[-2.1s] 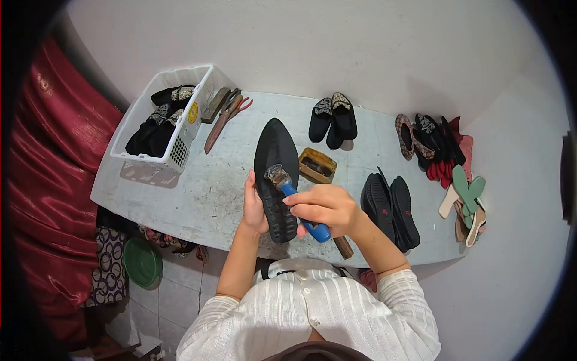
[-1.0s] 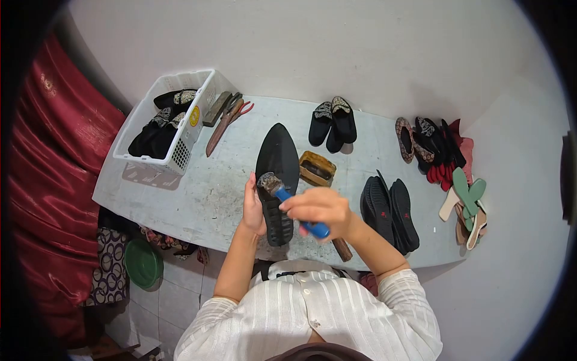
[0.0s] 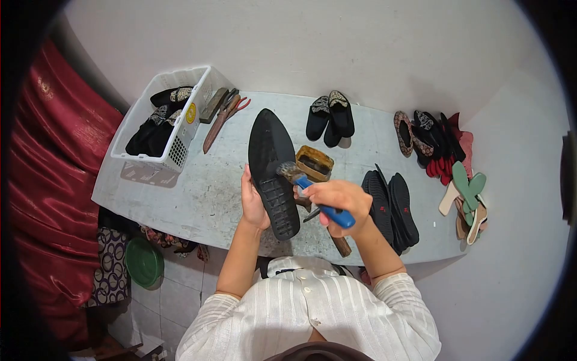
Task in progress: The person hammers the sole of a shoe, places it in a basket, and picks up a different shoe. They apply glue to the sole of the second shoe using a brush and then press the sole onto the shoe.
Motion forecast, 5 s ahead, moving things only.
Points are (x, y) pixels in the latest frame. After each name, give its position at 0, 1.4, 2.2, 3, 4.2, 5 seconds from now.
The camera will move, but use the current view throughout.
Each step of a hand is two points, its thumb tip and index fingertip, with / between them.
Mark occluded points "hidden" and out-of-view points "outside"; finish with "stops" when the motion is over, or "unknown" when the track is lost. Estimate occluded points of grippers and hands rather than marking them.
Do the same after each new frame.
black pointed shoe sole: (273, 173) (287, 182) (293, 178) (287, 175) (283, 177) (281, 182)
blue-handled glue brush: (315, 194) (329, 180) (339, 178) (330, 164) (324, 160) (332, 166)
left hand: (245, 166)/(282, 159) (259, 172)/(296, 172) (265, 165)/(307, 178) (257, 164)/(297, 173) (252, 164)/(293, 170) (254, 167)/(293, 175)
right hand: (312, 213)/(313, 197) (321, 194)/(325, 179) (338, 192)/(339, 181) (329, 176)/(331, 164) (324, 175)/(320, 159) (332, 171)/(330, 164)

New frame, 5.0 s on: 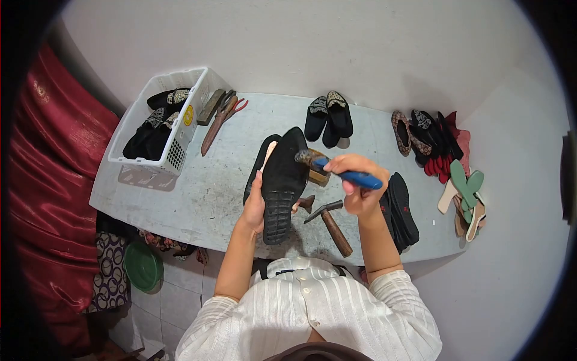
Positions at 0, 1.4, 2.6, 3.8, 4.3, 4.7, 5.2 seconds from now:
black pointed shoe sole: (283, 185) (283, 182) (272, 173) (269, 168) (263, 168) (267, 170) (262, 166)
blue-handled glue brush: (337, 169) (335, 159) (308, 197) (298, 203) (310, 187) (312, 188) (300, 215)
left hand: (256, 170)/(295, 178) (254, 169)/(292, 175) (242, 162)/(281, 165) (240, 162)/(281, 162) (229, 165)/(271, 156) (236, 163)/(279, 161) (231, 155)/(278, 151)
right hand: (338, 174)/(335, 167) (328, 154)/(335, 148) (302, 203)/(306, 191) (295, 220)/(295, 205) (305, 201)/(307, 186) (312, 198)/(312, 187) (301, 232)/(298, 219)

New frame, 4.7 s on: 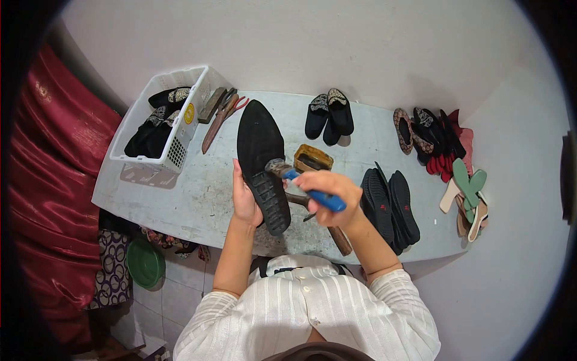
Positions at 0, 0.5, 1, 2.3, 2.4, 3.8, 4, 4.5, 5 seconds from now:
black pointed shoe sole: (262, 167) (258, 163) (267, 160) (255, 159) (247, 159) (266, 152) (260, 151) (249, 149) (246, 152)
blue-handled glue brush: (306, 185) (293, 212) (299, 183) (288, 198) (295, 205) (302, 207) (310, 212) (309, 214) (306, 217)
left hand: (231, 160)/(274, 158) (227, 152)/(273, 147) (229, 155)/(276, 152) (222, 157)/(270, 148) (214, 156)/(260, 146) (237, 153)/(275, 129) (230, 151)/(266, 125) (223, 150)/(252, 120) (217, 152)/(243, 122)
right hand: (306, 195)/(304, 183) (295, 229)/(291, 216) (290, 189)/(299, 172) (281, 196)/(290, 189) (288, 202)/(295, 195) (296, 206)/(305, 200) (303, 209)/(310, 202) (302, 210)/(310, 205) (296, 216)/(303, 209)

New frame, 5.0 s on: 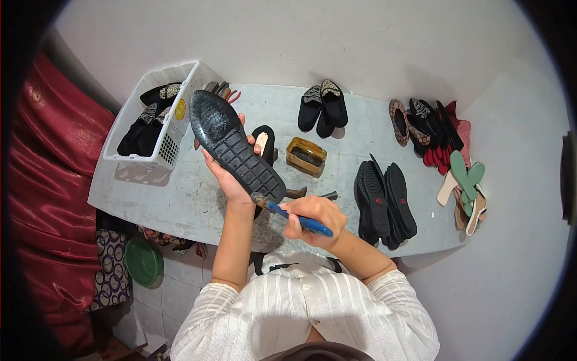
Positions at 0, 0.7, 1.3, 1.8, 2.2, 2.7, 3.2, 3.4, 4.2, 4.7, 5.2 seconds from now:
black pointed shoe sole: (232, 147) (227, 149) (232, 150) (230, 152) (236, 153) (254, 154) (252, 156) (254, 160) (246, 160) (243, 162) (240, 159)
blue-handled glue brush: (292, 215) (319, 206) (311, 214) (327, 201) (312, 197) (304, 166) (311, 168) (307, 155) (321, 191) (306, 194) (294, 181)
left hand: (203, 149)/(228, 117) (199, 145)/(228, 115) (204, 148)/(232, 119) (202, 151)/(226, 119) (206, 157)/(236, 123) (224, 165)/(264, 131) (218, 166)/(256, 131) (225, 170)/(263, 140) (215, 159)/(252, 130) (217, 162)/(247, 134) (213, 161)/(242, 130)
right hand: (282, 213)/(289, 206) (308, 207)/(314, 205) (300, 212)/(306, 210) (331, 192)/(337, 189) (306, 192)/(312, 188) (295, 158)/(306, 154) (301, 159)/(310, 156) (297, 145)/(307, 143) (317, 184)/(322, 181) (307, 187)/(310, 187) (286, 178)/(294, 170)

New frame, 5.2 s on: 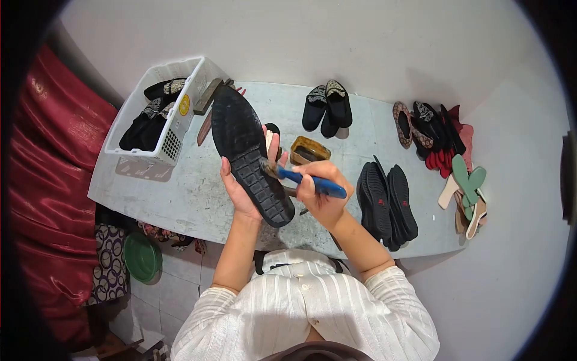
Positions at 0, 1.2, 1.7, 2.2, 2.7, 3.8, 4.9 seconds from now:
black pointed shoe sole: (247, 155) (235, 148) (235, 146) (225, 144) (225, 146) (233, 148) (238, 148)
blue-handled glue brush: (303, 179) (317, 192) (316, 196) (308, 199) (301, 211) (322, 194) (337, 178)
left hand: (219, 156)/(250, 126) (209, 144)/(231, 113) (211, 142)/(230, 113) (206, 142)/(227, 110) (206, 142)/(228, 110) (211, 149)/(228, 115) (214, 146)/(240, 115)
right hand: (295, 175)/(303, 168) (320, 193)/(324, 185) (310, 197)/(319, 191) (302, 210)/(310, 196) (302, 222)/(304, 211) (318, 190)/(324, 185) (352, 183)/(341, 177)

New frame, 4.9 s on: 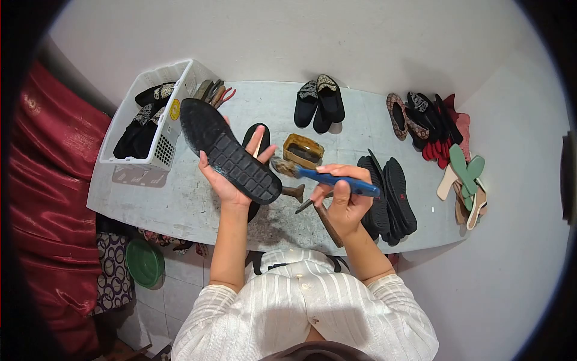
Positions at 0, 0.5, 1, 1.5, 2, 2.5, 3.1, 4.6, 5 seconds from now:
black pointed shoe sole: (225, 152) (245, 146) (255, 151) (260, 152) (260, 154) (256, 152) (247, 150) (239, 152) (211, 155)
blue-handled glue brush: (325, 179) (293, 208) (282, 190) (289, 182) (306, 173) (305, 170) (299, 188) (285, 192) (330, 176)
left hand: (200, 151)/(226, 118) (214, 146)/(259, 126) (223, 147)/(268, 128) (227, 151)/(280, 145) (225, 154)/(275, 153) (227, 148)/(276, 137) (216, 144)/(263, 137) (208, 149)/(248, 127) (180, 155)/(211, 131)
right hand: (340, 183)/(329, 178) (292, 226)/(289, 215) (284, 208)/(279, 198) (286, 208)/(285, 193) (301, 192)/(301, 176) (309, 193)/(305, 174) (298, 213)/(293, 197) (288, 207)/(282, 198) (335, 182)/(330, 176)

